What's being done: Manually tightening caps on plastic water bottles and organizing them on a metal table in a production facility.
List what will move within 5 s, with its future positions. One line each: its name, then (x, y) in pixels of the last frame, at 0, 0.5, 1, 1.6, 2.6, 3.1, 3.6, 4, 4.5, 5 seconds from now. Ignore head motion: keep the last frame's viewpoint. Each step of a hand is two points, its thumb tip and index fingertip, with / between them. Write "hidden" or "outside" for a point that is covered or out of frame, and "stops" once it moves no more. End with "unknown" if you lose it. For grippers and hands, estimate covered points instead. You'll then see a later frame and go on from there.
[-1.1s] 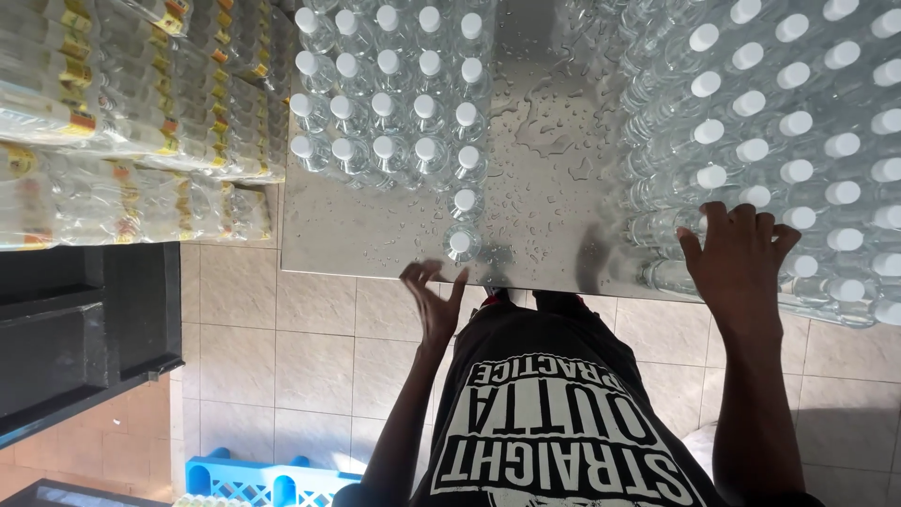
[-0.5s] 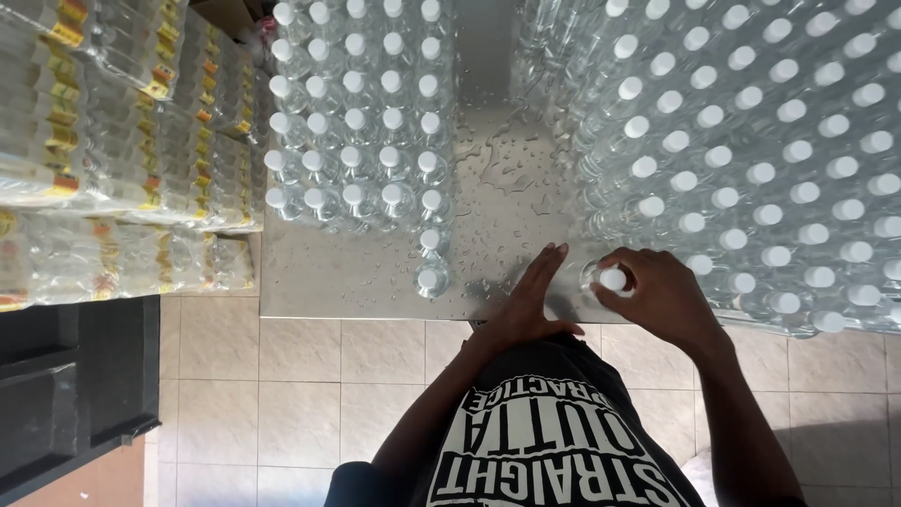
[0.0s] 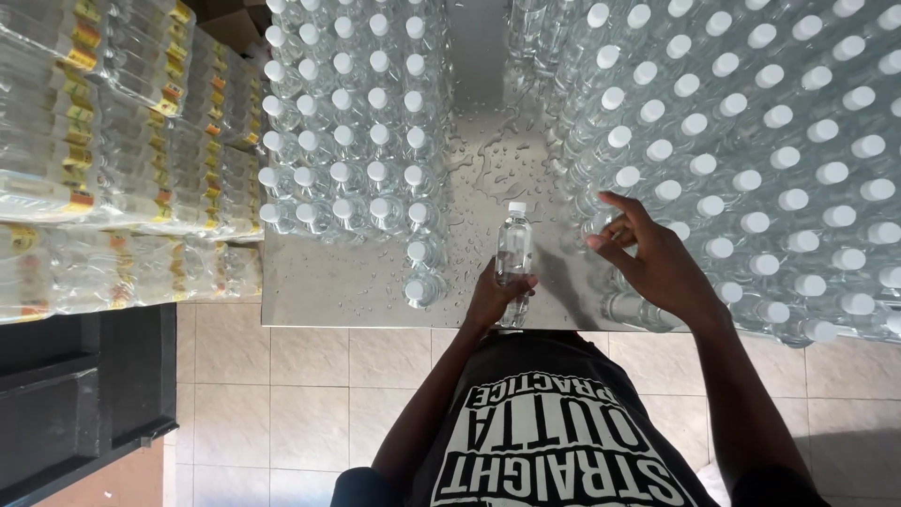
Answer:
clear water bottle with white cap: (514, 262) (528, 263) (543, 290) (545, 320) (508, 381) (507, 377) (524, 342) (434, 345) (429, 334) (426, 335)
left hand: (539, 284)/(522, 265) (546, 298)/(531, 261) (547, 333)/(539, 271) (534, 364)/(543, 300) (473, 406)/(534, 410) (490, 412)/(530, 388) (496, 365)/(499, 318) (456, 345)/(430, 325) (461, 326)/(416, 310) (453, 334)/(416, 307)
right hand: (594, 246)/(601, 198) (584, 239)/(576, 204) (576, 247)/(617, 275) (594, 282)/(628, 307) (564, 379)/(574, 333) (552, 297)/(589, 319) (579, 317)/(583, 319) (438, 338)/(431, 327) (483, 322)/(475, 306) (515, 335)/(508, 324)

